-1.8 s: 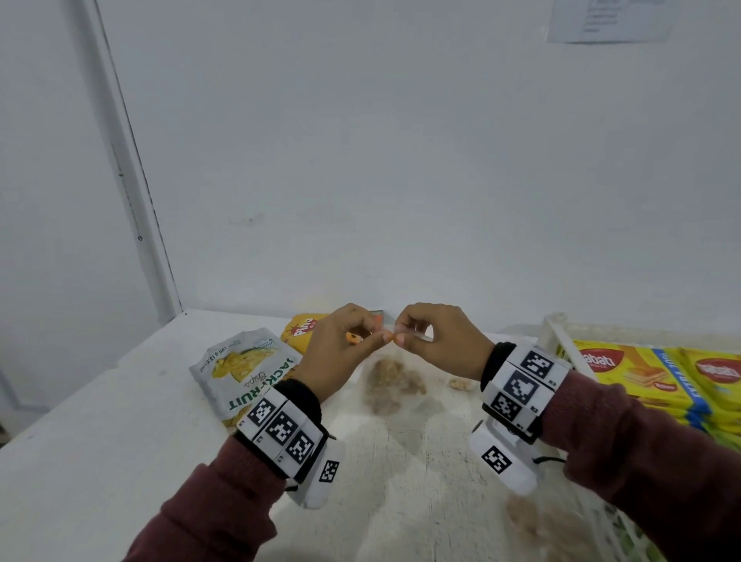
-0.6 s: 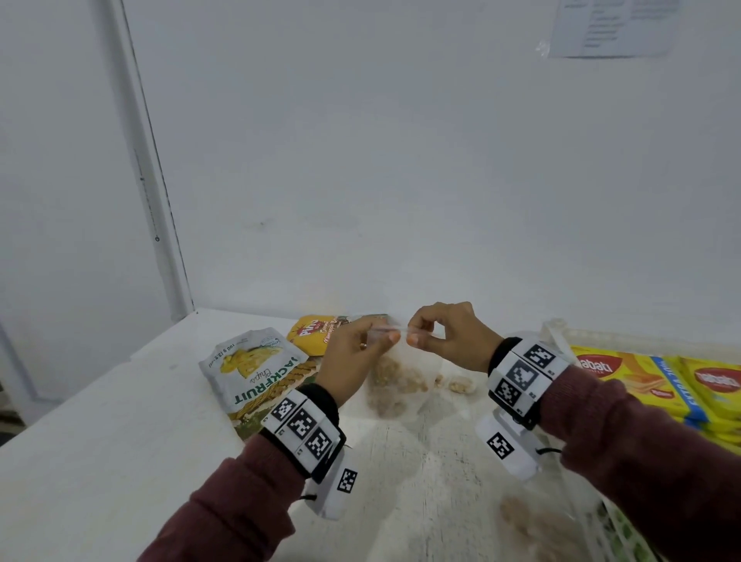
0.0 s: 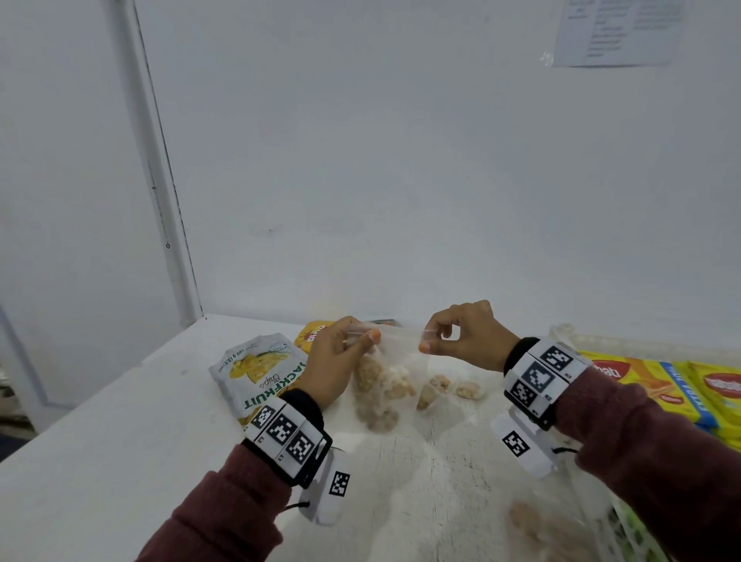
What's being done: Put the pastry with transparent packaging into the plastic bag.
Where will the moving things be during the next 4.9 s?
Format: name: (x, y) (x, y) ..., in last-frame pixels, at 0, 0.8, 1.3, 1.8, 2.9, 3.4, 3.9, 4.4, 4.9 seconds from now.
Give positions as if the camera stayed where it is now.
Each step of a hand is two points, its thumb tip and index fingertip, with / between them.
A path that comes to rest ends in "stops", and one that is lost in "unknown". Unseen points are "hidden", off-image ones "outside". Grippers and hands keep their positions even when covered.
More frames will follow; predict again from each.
clear plastic bag of pastries: (384, 382) (380, 412) (460, 517) (485, 555) (474, 514) (465, 513) stops
clear plastic zip bag: hidden hidden hidden hidden hidden hidden hidden (355, 393) (371, 395)
left hand: (377, 330)/(376, 340) (365, 342)/(369, 354) (443, 436)/(437, 432) outside/(479, 516) (479, 508)/(481, 461) (309, 414)/(313, 388) (276, 429)/(305, 400) (302, 377)/(312, 370) (368, 375)/(367, 364)
right hand: (413, 343)/(425, 345) (413, 358)/(419, 365) (494, 437)/(492, 448) (534, 549)/(529, 519) (506, 478)/(517, 477) (349, 418)/(330, 402) (328, 416)/(329, 424) (381, 339)/(363, 339) (380, 364)/(374, 346)

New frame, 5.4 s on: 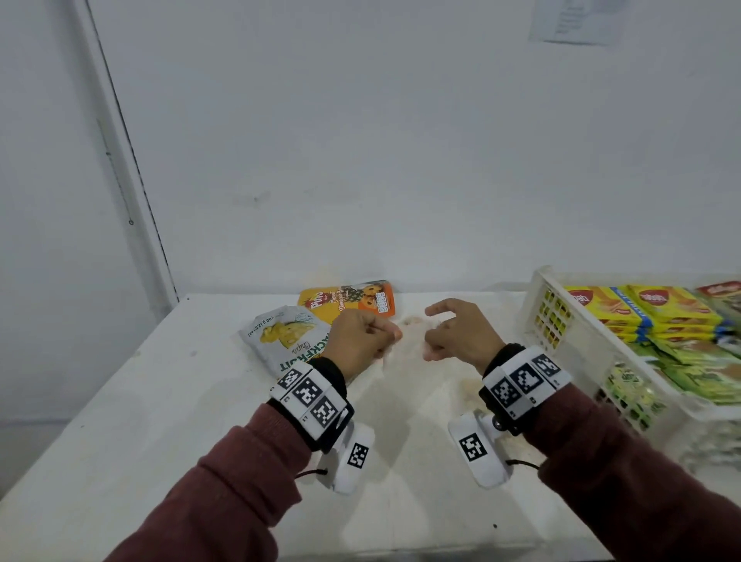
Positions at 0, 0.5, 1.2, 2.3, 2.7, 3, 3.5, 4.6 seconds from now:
clear plastic zip bag: (411, 353) (411, 350) (393, 302) (412, 300) (412, 296) (404, 291) (390, 301) (400, 306)
small pastry in clear wrapper: hidden hidden (413, 346) (416, 277) (410, 316) (403, 315) (389, 325) (400, 322)
small pastry in clear wrapper: (434, 337) (434, 337) (434, 337) (434, 337) (434, 337) (442, 329) (423, 307) (421, 232)
left hand: (396, 333)/(398, 336) (404, 321)/(418, 300) (377, 276)/(387, 270) (397, 278)/(401, 268) (399, 268)/(404, 261) (386, 259)/(394, 257) (378, 270)/(382, 265) (388, 280)/(388, 275)
right hand: (429, 340)/(426, 317) (427, 334)/(406, 313) (418, 346)/(407, 332) (422, 269)/(419, 271) (430, 254)/(416, 252) (436, 334)/(425, 321) (433, 318)/(432, 304) (421, 245)/(416, 239)

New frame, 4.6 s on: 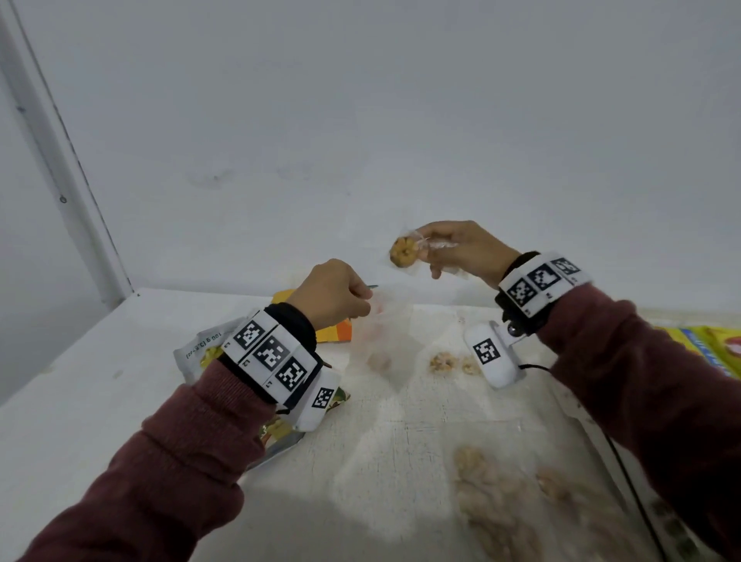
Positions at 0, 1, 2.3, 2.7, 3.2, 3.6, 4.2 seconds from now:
clear plastic zip bag: (380, 340) (403, 358) (401, 356) (395, 347) stops
small pastry in clear wrapper: (379, 362) (404, 380) (399, 379) hidden hidden hidden hidden
small pastry in clear wrapper: (405, 250) (419, 321) (411, 306) (398, 362) hidden hidden hidden
small pastry in clear wrapper: (469, 367) (469, 367) (469, 367) (469, 367) (469, 367) (469, 367) (441, 259)
left hand: (365, 304)/(369, 295) (386, 312)/(395, 300) (385, 317)/(394, 306) (380, 311)/(386, 298) (378, 307)/(386, 296) (385, 309)/(394, 298) (384, 312)/(390, 300)
right hand: (416, 257)/(409, 248) (426, 301)/(394, 302) (414, 303)/(417, 292) (442, 288)/(431, 286) (435, 377)/(437, 354) (472, 346)/(467, 335) (437, 263)/(440, 263)

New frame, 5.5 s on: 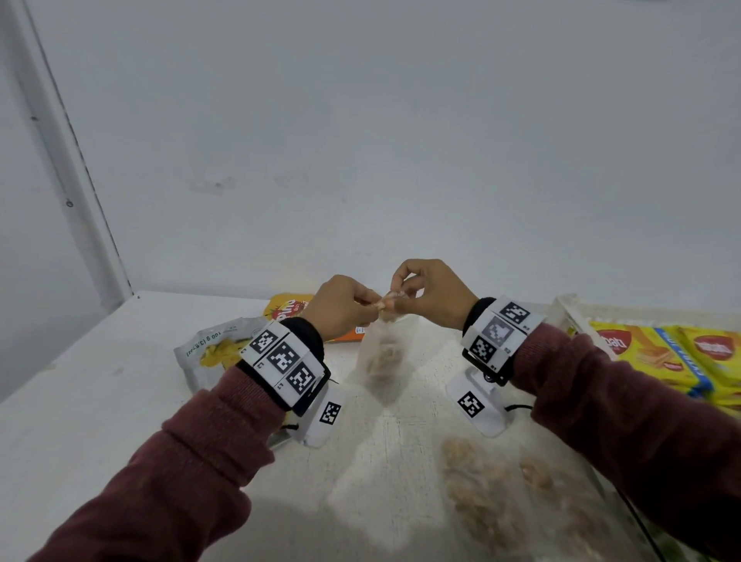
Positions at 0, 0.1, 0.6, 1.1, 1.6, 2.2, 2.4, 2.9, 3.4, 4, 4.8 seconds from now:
clear plastic zip bag: (384, 350) (384, 349) (377, 348) (383, 320) (398, 306) (403, 295) (404, 290) (403, 289) (408, 310) (395, 319) (375, 339)
small pastry in clear wrapper: (387, 307) (386, 309) (376, 336) hidden hidden hidden hidden hidden hidden hidden hidden
left hand: (378, 308)/(383, 307) (377, 308)/(379, 302) (365, 300)/(379, 296) (401, 343)/(400, 302) (392, 319)/(393, 304) (405, 305)/(395, 284) (416, 330)/(388, 279) (407, 327)/(395, 293) (397, 285)/(397, 283) (380, 274)/(381, 280) (378, 276)/(377, 282)
right hand: (384, 305)/(395, 295) (381, 309)/(391, 303) (374, 338)/(378, 317) (409, 290)/(396, 292) (399, 285)/(407, 230) (408, 297)/(412, 241) (404, 289)/(408, 235) (408, 292)/(402, 249) (404, 276)/(410, 275) (399, 280)/(400, 280) (385, 281)/(386, 287)

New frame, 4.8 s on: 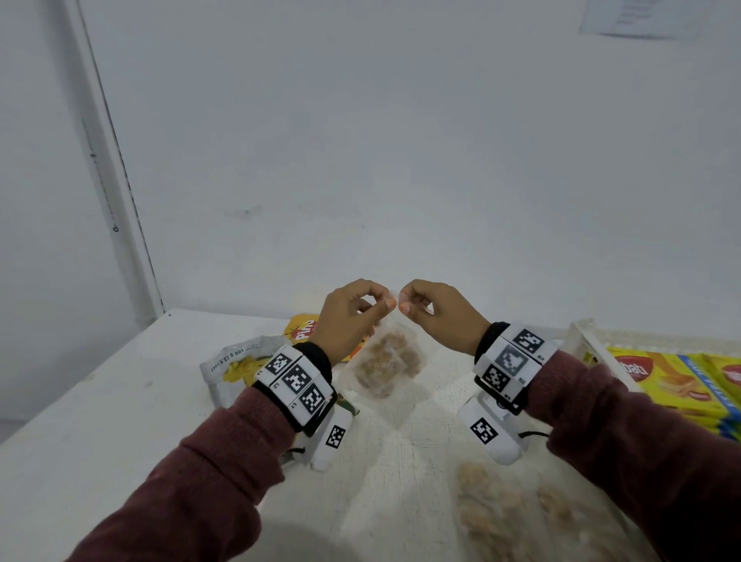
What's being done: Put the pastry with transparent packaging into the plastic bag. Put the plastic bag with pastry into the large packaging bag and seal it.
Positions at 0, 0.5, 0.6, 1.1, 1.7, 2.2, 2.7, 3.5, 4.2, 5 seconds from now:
clear plastic bag of pastries: (492, 510) (492, 510) (492, 510) (492, 510) (492, 510) (482, 514) (474, 431) (440, 449) stops
clear plastic bag of pastries: (575, 521) (575, 521) (575, 521) (575, 521) (568, 533) (561, 543) (530, 434) (544, 452) hidden hidden
clear plastic zip bag: (388, 357) (382, 357) (385, 357) (364, 394) outside outside (434, 456) (419, 434) stops
jackfruit chips pouch: (241, 371) (241, 371) (241, 371) (241, 371) (241, 371) (241, 371) (241, 371) (263, 410) (271, 328) (259, 366)
left hand: (392, 298)/(392, 303) (380, 296)/(377, 302) (380, 296)/(377, 302) (363, 306)/(356, 321) (397, 462)/(377, 424) (429, 553)/(422, 470) (430, 455)/(421, 399) (244, 387)/(234, 341) (235, 365)/(239, 342) (260, 346)/(278, 356)
right hand: (399, 302)/(400, 308) (397, 308)/(403, 313) (397, 304)/(399, 310) (416, 323)/(423, 325) (454, 465)/(464, 444) (476, 522)/(510, 471) (473, 441)/(496, 403) (312, 430)/(324, 432) (340, 318)/(346, 330) (306, 390)/(303, 385)

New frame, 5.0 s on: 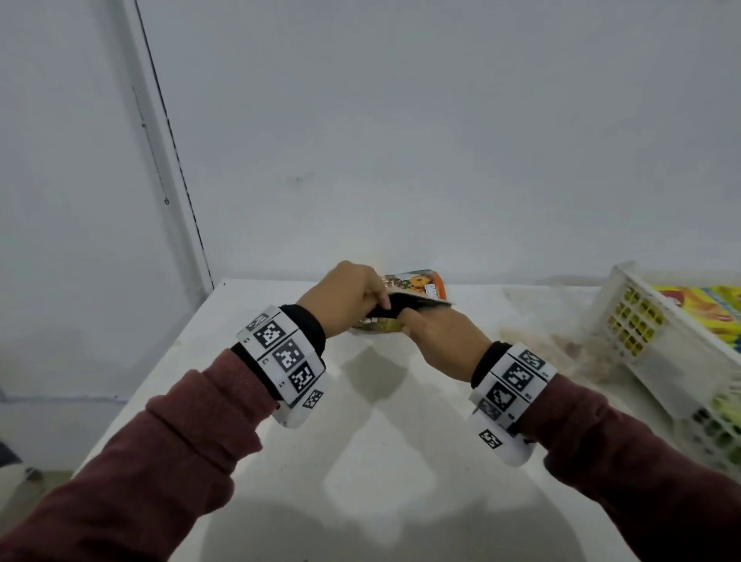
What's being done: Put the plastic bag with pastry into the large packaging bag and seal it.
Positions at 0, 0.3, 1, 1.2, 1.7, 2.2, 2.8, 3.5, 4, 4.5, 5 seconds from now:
clear plastic zip bag: (527, 342) (527, 342) (527, 342) (532, 364) (576, 315) (537, 325) (497, 332) (579, 268) (535, 294) hidden hidden
jackfruit chips pouch: (403, 307) (428, 306) (472, 311) (474, 304) (463, 293) (455, 292) (446, 293) (440, 312) (467, 305) (472, 290) (488, 292)
left hand: (376, 296)/(390, 304) (391, 280)/(398, 277) (409, 309)/(427, 286) (405, 304)/(425, 294) (402, 284)/(409, 279) (402, 293)/(412, 271) (403, 301)/(409, 263) (414, 310)/(422, 273) (444, 313)/(448, 269) (417, 301)/(432, 266) (420, 300)/(438, 265)
right hand: (412, 332)/(407, 329) (411, 352)/(413, 340) (475, 332)/(471, 319) (472, 335)/(472, 329) (492, 297)/(489, 290) (466, 320)/(467, 310) (470, 336)/(461, 316) (450, 293)/(438, 261) (453, 312)/(439, 299) (503, 257)/(493, 258) (505, 324)/(496, 316)

